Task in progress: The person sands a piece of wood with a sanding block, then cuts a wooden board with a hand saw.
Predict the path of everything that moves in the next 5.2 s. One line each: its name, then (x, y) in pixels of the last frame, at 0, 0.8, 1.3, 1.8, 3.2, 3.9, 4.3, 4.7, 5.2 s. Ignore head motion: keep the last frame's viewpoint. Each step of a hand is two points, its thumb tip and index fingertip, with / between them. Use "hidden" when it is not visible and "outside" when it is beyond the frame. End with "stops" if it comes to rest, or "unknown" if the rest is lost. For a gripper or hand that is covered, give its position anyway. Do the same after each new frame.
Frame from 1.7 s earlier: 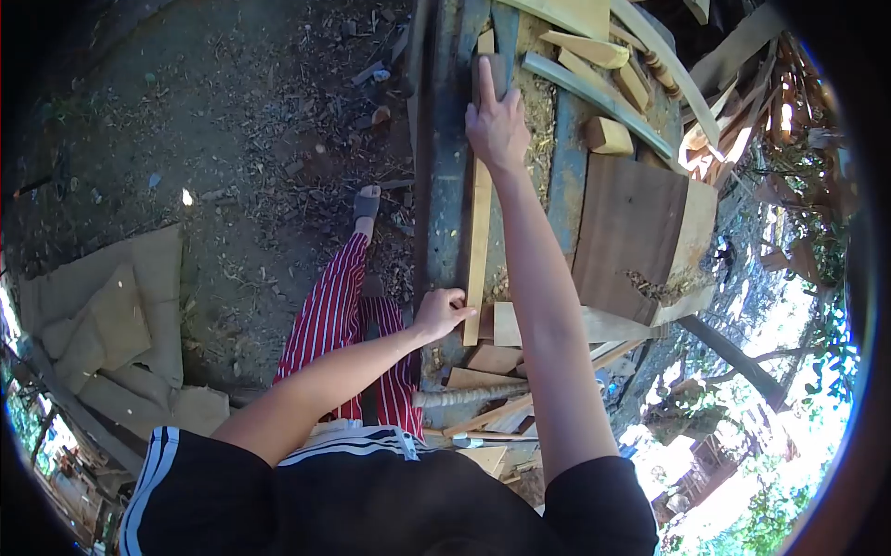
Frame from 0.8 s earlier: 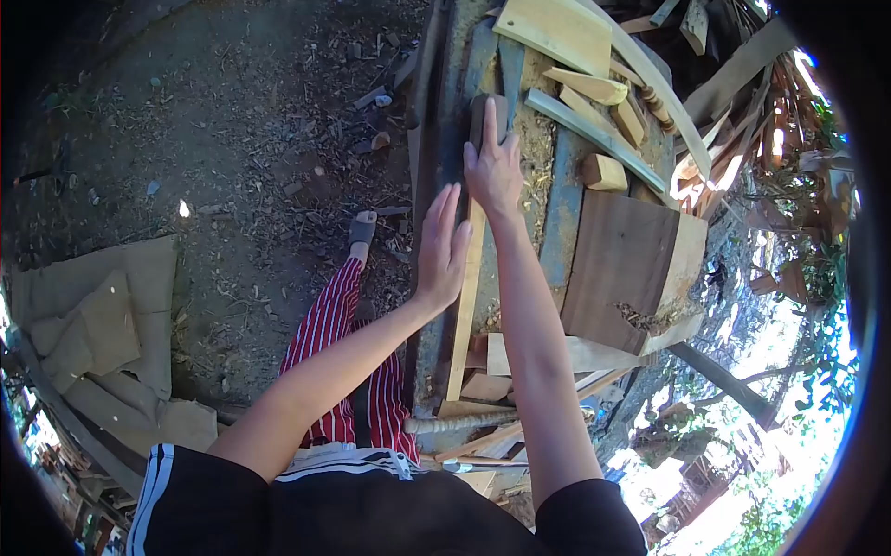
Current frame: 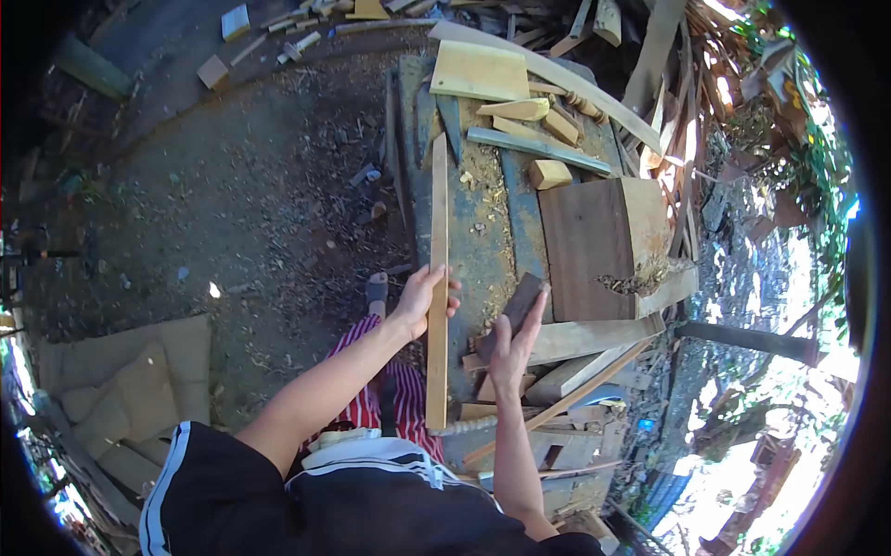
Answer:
dark sanding block: (515, 309) (541, 374) (550, 364) (550, 360) (553, 360) (556, 358) (557, 362) (551, 370) (529, 390)
long narrow wooden stick: (439, 278) (411, 253) (490, 225) (573, 151) stops
wide thin wooden board: (557, 72) (557, 72) (557, 72) (557, 72) (557, 72) (591, 52) (634, 18) (507, 106) (415, 144)
left hand: (442, 267)/(451, 271) (390, 280)/(395, 257) (444, 275)/(456, 248) (539, 159)/(556, 141) (422, 36)/(412, 35) outside outside outside outside
right hand: (503, 320)/(545, 293) (527, 382)/(571, 363) (532, 373)/(577, 357) (529, 365)/(570, 357) (528, 364)/(568, 353) (532, 363)/(567, 343) (533, 366)/(567, 349) (527, 365)/(565, 370) (504, 389)/(545, 397)

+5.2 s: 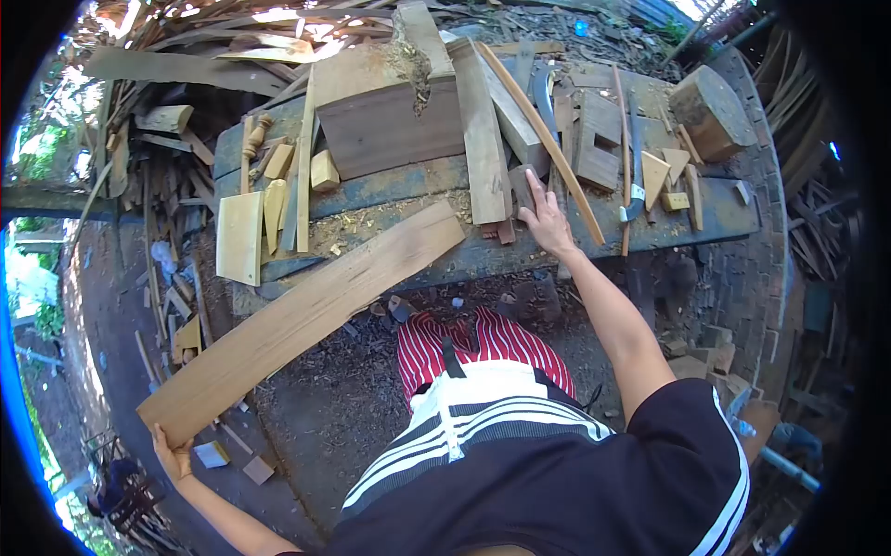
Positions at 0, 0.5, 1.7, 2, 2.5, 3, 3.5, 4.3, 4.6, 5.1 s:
dark sanding block: (525, 188) (451, 221) (470, 162) (523, 167) (480, 192) (548, 214) (557, 227) (549, 225) (552, 223) (550, 200)
wide thin wooden board: (306, 313) (331, 242) (430, 188) (430, 188) (360, 235) (443, 258) (457, 254) (477, 254) (481, 261) (494, 251)
curved brown wooden plank: (480, 132) (480, 132) (490, 122) (521, 130) (532, 131) stops
left hand: (157, 426)/(158, 413) (208, 274)/(219, 275) (446, 298)/(427, 295) (498, 260)/(481, 255) (409, 241)/(412, 246) (474, 262)/(482, 264) (524, 247)/(533, 253) (531, 257)/(539, 255) (534, 262)/(539, 261) (528, 262)/(534, 265)
right hand: (524, 212)/(532, 172) (456, 244)/(457, 200) (472, 183)/(480, 149) (531, 190)/(528, 153) (489, 206)/(483, 178) (558, 227)/(546, 202) (568, 237)/(555, 211) (559, 236)/(548, 210) (560, 234)/(550, 208) (552, 210)/(554, 190)

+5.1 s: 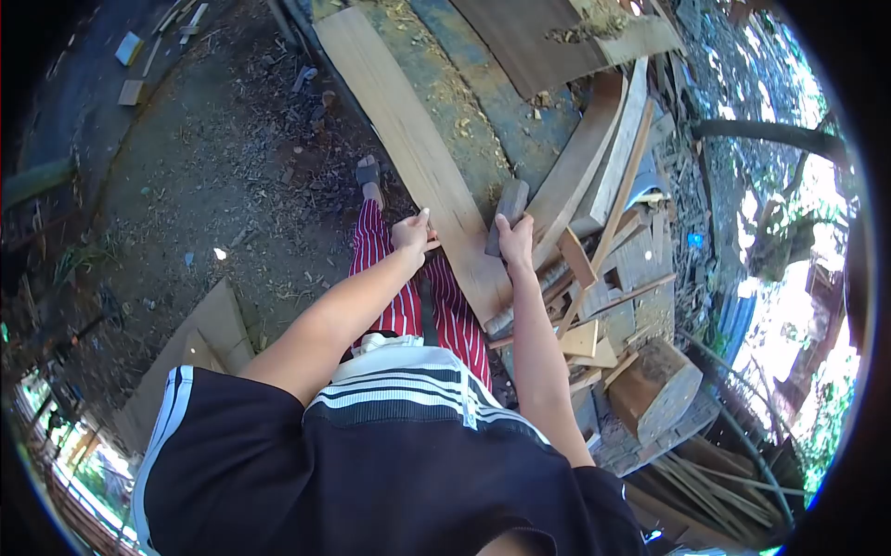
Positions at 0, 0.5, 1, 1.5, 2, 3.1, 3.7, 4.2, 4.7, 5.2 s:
dark sanding block: (508, 211) (544, 242) (526, 279) (540, 329) (530, 329) (525, 310) (533, 333) (532, 309) (523, 302) (520, 313)
wide thin wooden board: (420, 156) (424, 165) (437, 180) (443, 189) (442, 190) (424, 181) (457, 185) (456, 177) (446, 162) (457, 166)
left hand: (427, 210)/(427, 220) (427, 208)/(428, 217) (423, 204)/(425, 212) (422, 198)/(422, 208) (420, 203)/(416, 208) (453, 259)/(455, 258) (463, 224)/(457, 224) (480, 225)/(446, 201) (444, 156)/(400, 139) (453, 171)/(416, 145)
right hand: (497, 216)/(521, 214) (533, 258)/(559, 248) (512, 292)/(539, 289) (530, 344)/(554, 337) (519, 346)/(543, 336) (517, 325)/(539, 309) (526, 348)/(545, 331) (529, 325)/(546, 306) (522, 320)/(539, 299) (519, 330)/(533, 308)

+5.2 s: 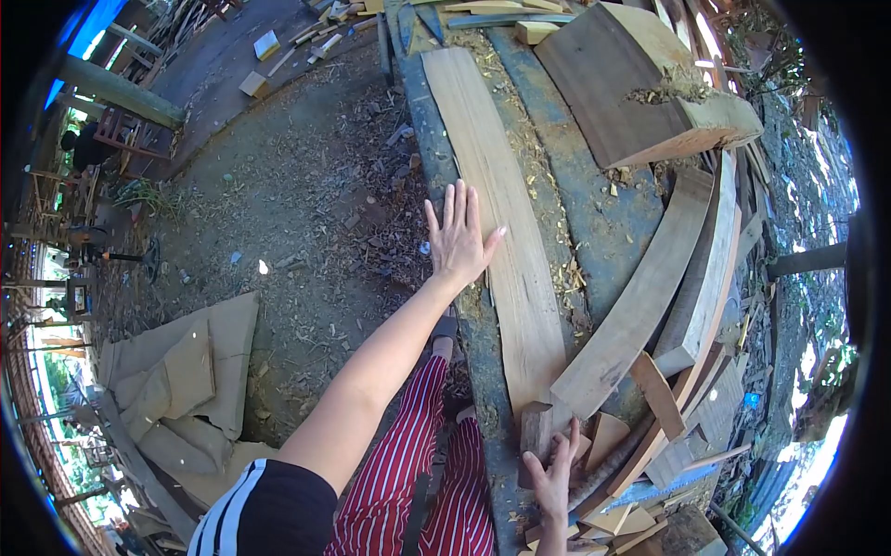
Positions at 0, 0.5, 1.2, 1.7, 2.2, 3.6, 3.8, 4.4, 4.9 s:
dark sanding block: (536, 436) (533, 414) (534, 455) (520, 485) (540, 403) (515, 307) (460, 136) (497, 259) (516, 216)
wide thin wooden board: (508, 222) (506, 213) (474, 172) stops
curved brown wooden plank: (649, 296) (649, 296) (649, 296) (657, 305) (671, 295) stops
left hand: (502, 231)/(468, 188) (534, 261)/(552, 231) (558, 268)/(565, 237) (648, 409)/(630, 362) (552, 465)/(574, 438) (552, 359)/(564, 335) (497, 148)/(497, 145) (535, 306)/(542, 282) (550, 247)/(556, 235)
right hand: (526, 457)/(554, 434) (525, 434)/(557, 411) (526, 471)/(543, 448) (515, 489)/(528, 470) (532, 436)/(558, 417) (521, 346)/(532, 309) (479, 179)/(488, 148) (504, 311)/(517, 274) (527, 260)/(539, 227)

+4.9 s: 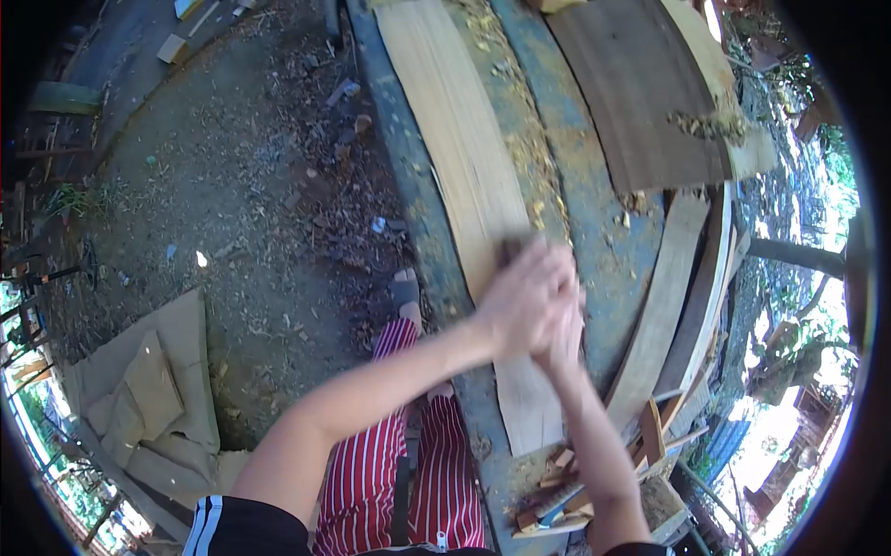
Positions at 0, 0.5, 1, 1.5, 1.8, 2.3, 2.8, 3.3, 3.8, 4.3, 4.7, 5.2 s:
dark sanding block: (519, 257) (527, 350) (529, 416) (492, 296) (451, 182) (496, 281) (529, 376) (547, 440) outside (502, 343) (476, 250) (490, 289)

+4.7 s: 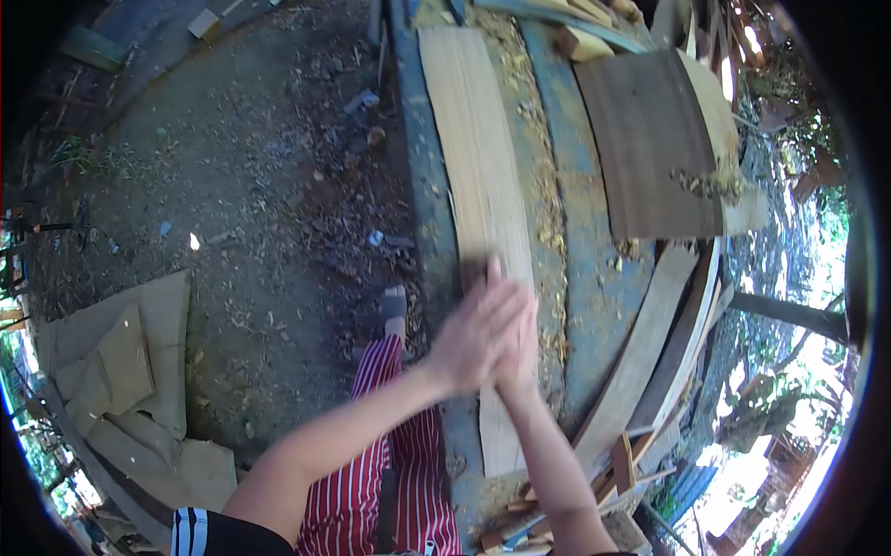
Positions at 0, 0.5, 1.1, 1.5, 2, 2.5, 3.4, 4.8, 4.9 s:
dark sanding block: (480, 275) (487, 313) (494, 354) (503, 419) (509, 475) (494, 159) (449, 132) hidden hidden

